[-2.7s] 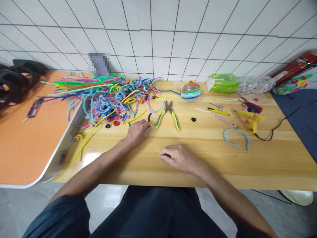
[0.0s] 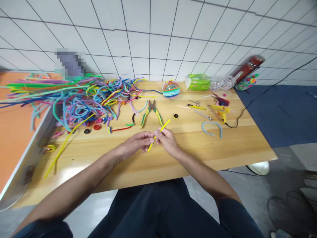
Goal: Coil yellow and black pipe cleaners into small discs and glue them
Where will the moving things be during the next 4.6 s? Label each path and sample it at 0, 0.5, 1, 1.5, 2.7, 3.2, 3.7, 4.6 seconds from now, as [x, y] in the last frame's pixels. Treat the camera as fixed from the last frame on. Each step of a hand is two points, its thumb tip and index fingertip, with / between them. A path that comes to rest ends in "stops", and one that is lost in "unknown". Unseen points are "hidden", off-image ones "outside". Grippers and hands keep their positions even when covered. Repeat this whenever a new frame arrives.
short yellow pipe cleaner: [158, 134] [164, 130] [161, 115] [158, 107] [162, 102] [159, 105] [159, 100] [157, 103]
left hand: [156, 142]/[153, 144] [153, 143]/[149, 145] [152, 120]/[148, 124] [149, 107]/[148, 108] [154, 97]/[153, 102] [152, 104]/[152, 107] [156, 95]/[153, 102] [150, 101]/[151, 103]
right hand: [152, 130]/[152, 136] [160, 126]/[158, 132] [158, 119]/[156, 113] [161, 104]/[160, 107] [159, 100]/[160, 103] [160, 101]/[159, 105] [161, 100]/[160, 103] [159, 102]/[158, 106]

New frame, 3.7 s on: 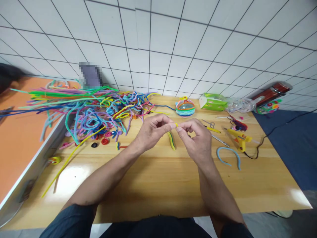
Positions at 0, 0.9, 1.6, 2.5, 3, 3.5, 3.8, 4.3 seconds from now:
short yellow pipe cleaner: [177, 126] [174, 127] [179, 133] [178, 140] [179, 142] [181, 147] [184, 149] [180, 140]
left hand: [176, 124]/[171, 128] [168, 126]/[168, 128] [167, 126]/[167, 130] [177, 126]/[170, 130] [177, 126]/[171, 128] [178, 130]/[171, 131] [178, 134]/[171, 134] [178, 122]/[172, 127]
right hand: [179, 127]/[178, 131] [177, 127]/[175, 132] [175, 130]/[173, 134] [173, 129]/[176, 133] [172, 128]/[175, 133] [172, 131]/[176, 136] [172, 133]/[176, 139] [174, 126]/[178, 132]

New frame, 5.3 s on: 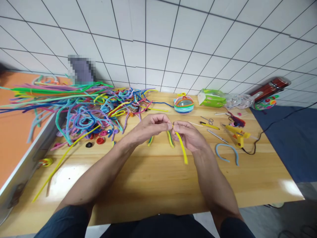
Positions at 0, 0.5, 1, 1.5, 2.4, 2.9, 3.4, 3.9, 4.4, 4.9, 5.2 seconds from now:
short yellow pipe cleaner: [182, 143] [181, 142] [173, 138] [183, 138] [173, 136] [184, 140] [180, 136] [181, 139] [173, 135] [178, 135] [177, 134]
left hand: [175, 129]/[169, 128] [176, 120]/[170, 125] [174, 119]/[170, 123] [175, 125]/[168, 126] [174, 119]/[167, 126] [172, 127]/[168, 128] [174, 117]/[169, 125] [173, 127]/[169, 128] [173, 120]/[169, 123] [174, 122]/[168, 124] [175, 118]/[168, 125]
right hand: [171, 128]/[174, 134] [173, 124]/[173, 130] [172, 121]/[172, 129] [173, 122]/[175, 131] [170, 121]/[170, 128] [172, 125]/[176, 134] [172, 122]/[174, 130] [172, 126]/[176, 134] [170, 122]/[171, 129] stops

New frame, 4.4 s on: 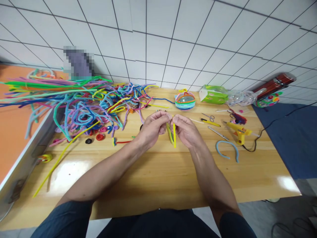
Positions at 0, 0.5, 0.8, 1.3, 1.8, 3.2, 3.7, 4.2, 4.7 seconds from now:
short yellow pipe cleaner: [174, 132] [179, 132] [178, 130] [172, 131] [184, 133] [180, 129] [172, 131] [182, 132] [175, 125]
left hand: [174, 116]/[170, 120] [175, 119]/[169, 121] [177, 114]/[170, 121] [176, 116]/[167, 122] [177, 123]/[170, 124] [176, 117]/[170, 121] [177, 114]/[168, 121] [177, 122]/[172, 124] [175, 114]/[167, 121]

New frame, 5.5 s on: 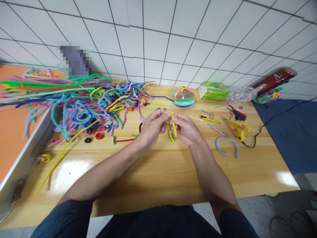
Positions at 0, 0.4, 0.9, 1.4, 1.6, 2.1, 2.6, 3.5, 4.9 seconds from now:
short yellow pipe cleaner: [174, 124] [177, 127] [178, 125] [170, 125] [177, 126] [172, 124] [178, 127] [168, 122] [171, 114]
left hand: [174, 111]/[168, 118] [176, 117]/[168, 120] [176, 117]/[169, 120] [173, 112]/[167, 118] [176, 117]/[170, 119] [176, 115]/[169, 117] [174, 121]/[169, 119] [173, 115]/[166, 116] [175, 118]/[166, 118]

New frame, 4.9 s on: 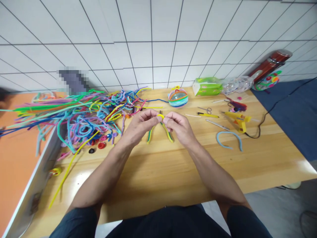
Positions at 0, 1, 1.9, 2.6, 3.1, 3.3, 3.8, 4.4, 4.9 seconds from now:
short yellow pipe cleaner: [161, 116] [164, 117] [165, 118] [165, 122] [165, 121] [167, 118] [165, 122] [165, 119] [163, 120]
left hand: [164, 119]/[158, 120] [167, 118]/[161, 120] [169, 119]/[164, 124] [165, 124]/[162, 129] [167, 123]/[162, 129] [169, 120]/[164, 124] [164, 116]/[162, 120] [161, 114]/[162, 124] [164, 120]/[162, 123]
right hand: [162, 118]/[166, 125] [166, 119]/[168, 123] [167, 116]/[169, 120] [165, 121]/[166, 125] [168, 118]/[169, 122] [169, 115]/[170, 120] [166, 118]/[167, 122] [168, 119]/[169, 122] [166, 120]/[167, 124]

